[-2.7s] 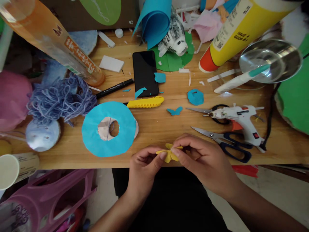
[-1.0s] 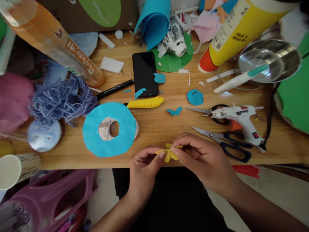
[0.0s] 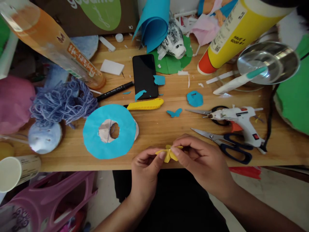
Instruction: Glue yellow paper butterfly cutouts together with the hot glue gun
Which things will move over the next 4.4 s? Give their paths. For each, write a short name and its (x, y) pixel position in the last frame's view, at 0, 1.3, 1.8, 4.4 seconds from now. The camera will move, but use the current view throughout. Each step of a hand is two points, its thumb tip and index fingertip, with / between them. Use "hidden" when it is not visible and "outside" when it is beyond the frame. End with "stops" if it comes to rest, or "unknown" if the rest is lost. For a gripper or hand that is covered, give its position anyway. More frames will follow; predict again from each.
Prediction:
small yellow paper butterfly cutout: (164, 155) (163, 154) (157, 148) (157, 140)
small yellow paper butterfly cutout: (174, 154) (172, 154) (185, 140) (185, 169)
left hand: (165, 153)/(163, 152) (163, 152)/(161, 151) (153, 145)/(155, 147) (159, 142)/(154, 139)
right hand: (173, 149)/(172, 151) (173, 150)/(172, 150) (187, 137)/(186, 134) (232, 222)/(224, 216)

